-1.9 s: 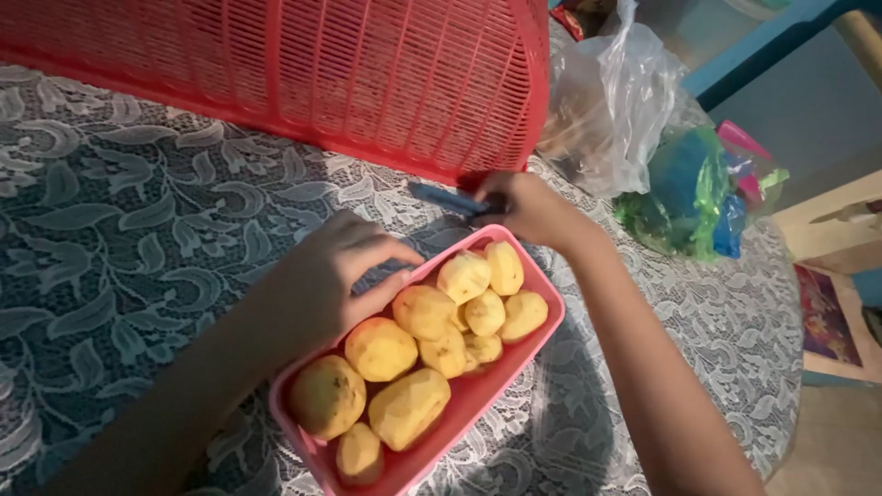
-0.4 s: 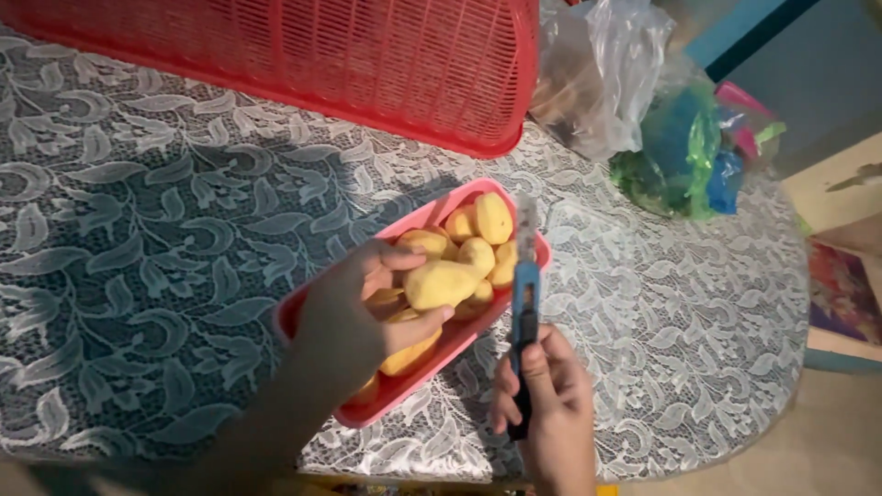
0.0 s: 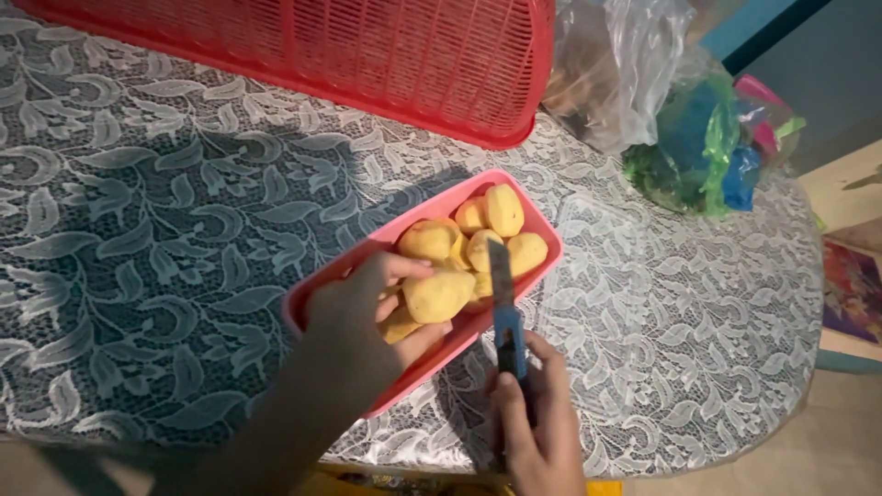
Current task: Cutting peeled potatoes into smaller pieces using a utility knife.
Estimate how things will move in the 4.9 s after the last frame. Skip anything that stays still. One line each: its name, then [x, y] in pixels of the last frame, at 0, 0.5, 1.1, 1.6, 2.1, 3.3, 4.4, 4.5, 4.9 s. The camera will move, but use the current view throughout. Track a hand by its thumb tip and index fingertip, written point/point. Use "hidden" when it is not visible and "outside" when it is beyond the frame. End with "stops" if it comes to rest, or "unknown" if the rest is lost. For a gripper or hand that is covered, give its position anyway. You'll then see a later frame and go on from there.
blue utility knife: [509, 344] [478, 364] [470, 365] [485, 368] [475, 362] [462, 356] [451, 341] [456, 356] [453, 347]
oblong peeled potato: [438, 295] [418, 299] [423, 301] [421, 298] [422, 298] [414, 296] stops
left hand: [449, 333]/[428, 280] [425, 338]/[415, 282] [434, 329]/[404, 295] [434, 334]/[416, 270] [424, 328]/[424, 276] [422, 327]/[402, 289] [424, 324]/[404, 286] [420, 315]/[395, 279] [417, 321]/[400, 275]
right hand: [507, 382]/[518, 339] [477, 405]/[495, 341] [462, 401]/[478, 337] [478, 396]/[488, 347] [468, 399]/[479, 342] [456, 395]/[469, 336] [451, 382]/[459, 324] [455, 397]/[457, 340] [454, 383]/[447, 335]

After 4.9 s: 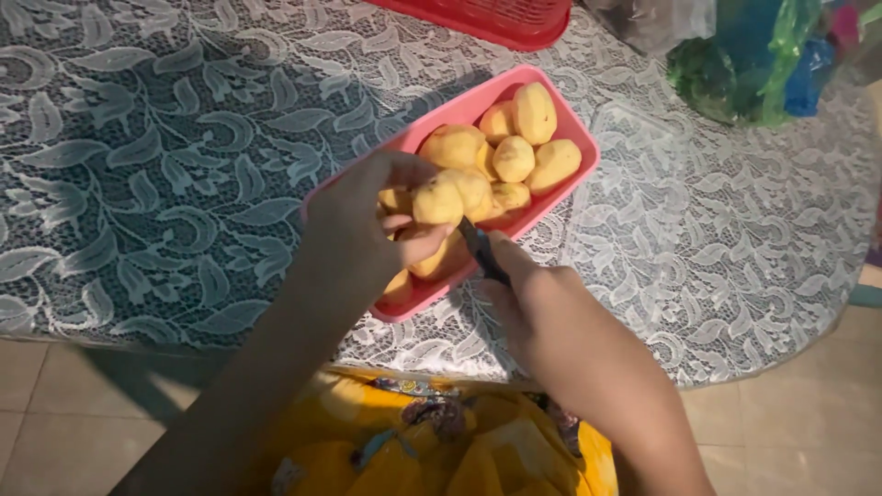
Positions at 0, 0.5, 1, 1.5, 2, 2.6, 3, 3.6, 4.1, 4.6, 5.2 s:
blue utility knife: [484, 254] [485, 254] [509, 266] [599, 238] [603, 185] [586, 132] [531, 182] [591, 113] [550, 82] [546, 148] [598, 106]
oblong peeled potato: [441, 200] [442, 207] [438, 214] [390, 252] [389, 264] [373, 258] stops
small potato half: hidden hidden [503, 205] [503, 205] [503, 205] [503, 205] [498, 206] [485, 114] stops
oval peeled potato: [535, 112] [535, 112] [535, 112] [535, 112] [535, 112] [535, 112] [535, 112] [532, 106] [533, 101] [467, 168] [531, 107]
left hand: [445, 226]/[426, 175] [447, 240]/[419, 195] [444, 252]/[409, 214] [411, 291]/[388, 237] [399, 284]/[393, 261] [458, 179]/[459, 125] [446, 198]/[438, 133] [452, 188]/[446, 146] [422, 104]/[415, 87] [463, 214]/[453, 173] [366, 245]/[350, 189]
right hand: [484, 289]/[477, 242] [478, 284]/[472, 254] [490, 267]/[466, 252] [600, 246]/[585, 198] [548, 203]/[574, 176] [534, 163]/[555, 134] [491, 226]/[513, 185] [546, 117]/[554, 101] [519, 125]/[564, 127] [487, 198]/[487, 184] [542, 133]/[570, 101]

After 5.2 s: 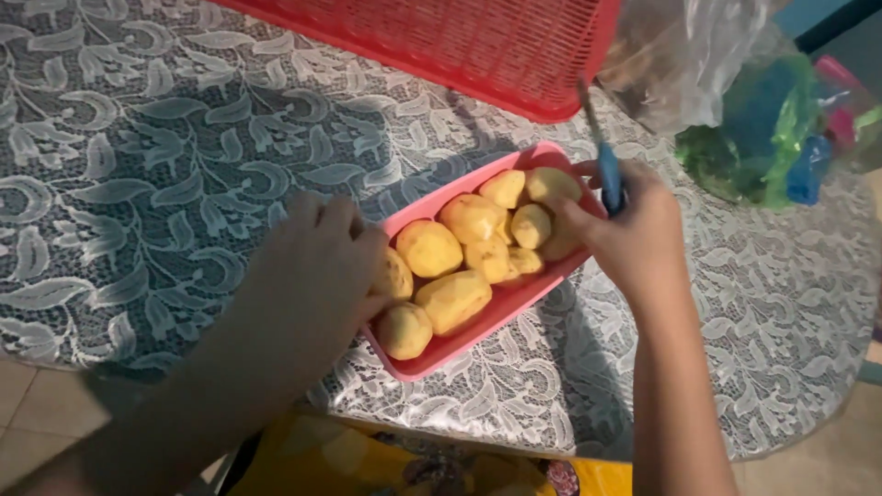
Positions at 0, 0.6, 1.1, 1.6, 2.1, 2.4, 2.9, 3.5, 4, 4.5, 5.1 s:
blue utility knife: [611, 182] [661, 231] [611, 299] [642, 332] [658, 379] [608, 373] [604, 373] [608, 349] [598, 368] [585, 357] [589, 356]
pink plastic container: [469, 258] [469, 258] [469, 258] [468, 238] [470, 188] stops
oval peeled potato: [553, 186] [589, 178] stops
large spotted peeled potato: [386, 277] [392, 293] [509, 287] [557, 336] [577, 323] [573, 314] [591, 317] [600, 312] [597, 313] [582, 303] [586, 306]
clear plastic lid: [656, 294] [656, 294] [656, 294] [629, 295] [626, 307] stops
left hand: [392, 303]/[380, 249] [369, 275]/[368, 238] [533, 328]/[479, 250] [534, 362]/[528, 290] [566, 351]/[558, 279] [565, 333]/[540, 273] [558, 341]/[562, 280] [562, 321]/[547, 268] [559, 309]/[552, 264] [565, 321]/[552, 261] [569, 326]/[556, 260]
right hand: [559, 203]/[584, 175] [603, 234]/[619, 219] [591, 301]/[577, 315] [582, 338]/[650, 333] [634, 371]/[643, 350] [599, 377]/[594, 356] [603, 383]/[601, 359] [602, 356]/[590, 339] [590, 384]/[586, 361] [577, 386]/[579, 372] [582, 378]/[589, 371]

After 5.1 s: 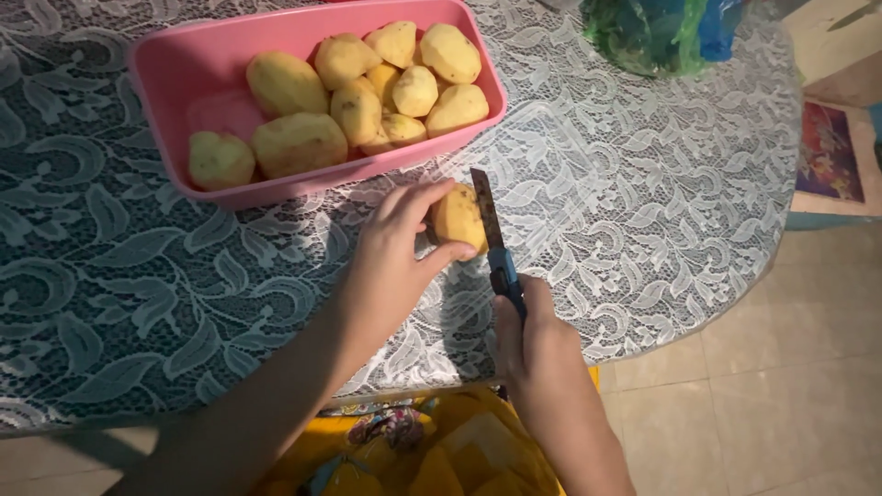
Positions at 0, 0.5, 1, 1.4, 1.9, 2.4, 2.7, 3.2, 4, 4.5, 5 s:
blue utility knife: [506, 280] [502, 278] [500, 276] [504, 281] [499, 279] [505, 290] [509, 288] [493, 293] [493, 288] [512, 288] [510, 273]
large spotted peeled potato: [460, 219] [464, 217] [466, 224] [470, 224] [476, 223] [485, 232] [489, 232] [486, 235] [475, 220] stops
left hand: [476, 251]/[452, 181] [475, 247]/[453, 180] [474, 247]/[452, 187] [473, 245]/[456, 187] [480, 245]/[462, 188] [478, 265]/[477, 195] [469, 264]/[485, 196] [472, 267]/[494, 198] [485, 242]/[457, 190] [483, 259]/[468, 195] [482, 262]/[474, 195]
right hand: [499, 303]/[508, 295] [497, 307]/[511, 306] [498, 300]/[512, 302] [501, 306]/[515, 308] [495, 305]/[509, 307] [501, 315]/[512, 319] [507, 311]/[518, 309] [489, 321]/[502, 290] [490, 313]/[503, 282] [511, 313]/[521, 285] [513, 301]/[512, 280]

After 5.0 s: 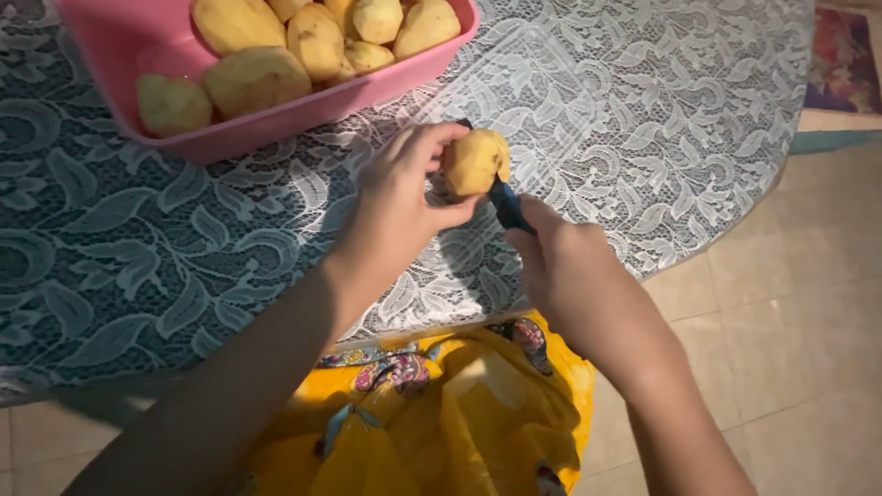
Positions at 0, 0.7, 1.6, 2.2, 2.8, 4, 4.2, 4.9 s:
blue utility knife: [510, 212] [494, 230] [501, 216] [486, 237] [512, 240] [528, 161] stops
large spotted peeled potato: [473, 163] [467, 158] [465, 162] [456, 158] [456, 163] [441, 159] [446, 159] [367, 119]
thick potato slice: hidden hidden hidden hidden [484, 149] [477, 150] [485, 151] [556, 135]
left hand: [480, 205]/[465, 132] [479, 189]/[451, 126] [473, 196]/[444, 132] [468, 179]/[437, 124] [469, 200]/[439, 134] [459, 207]/[448, 123] [478, 208]/[458, 129] [420, 172]/[375, 83]
right hand: [514, 240]/[513, 219] [504, 268]/[504, 226] [510, 247]/[502, 223] [491, 264]/[499, 225] [509, 252]/[493, 227] [475, 171]/[474, 118] [481, 178]/[485, 128] [561, 139]/[541, 127]

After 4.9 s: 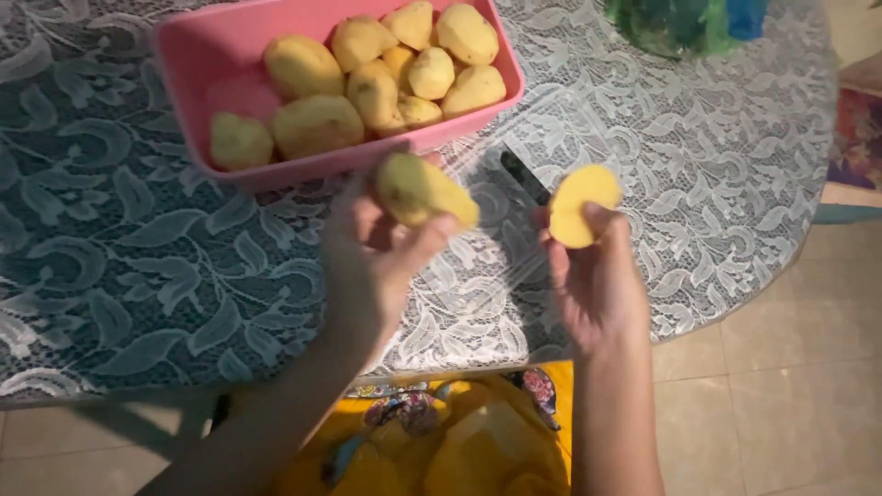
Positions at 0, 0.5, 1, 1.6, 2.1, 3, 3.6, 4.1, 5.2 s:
large spotted peeled potato: [422, 192] [448, 222] [402, 232] [433, 244] [367, 195] [212, 78] [230, 82] stops
thick potato slice: [583, 205] [419, 77] [157, 61] [157, 61] [157, 61] hidden hidden hidden hidden
left hand: [459, 233]/[426, 152] [461, 245]/[429, 192] [172, 149]/[164, 126] [282, 185]/[208, 126] [275, 195]/[210, 127] [262, 185]/[213, 118] [249, 160]/[217, 109] [254, 156]/[214, 119] [270, 165]/[214, 125]
right hand: [587, 206]/[569, 193] [444, 116]/[460, 63] [283, 66]/[266, 28] [467, 282]/[450, 206] [269, 105]/[202, 13] [246, 84]/[200, 53] [335, 144]/[313, 89] [329, 148]/[282, 91] [346, 146]/[295, 96]

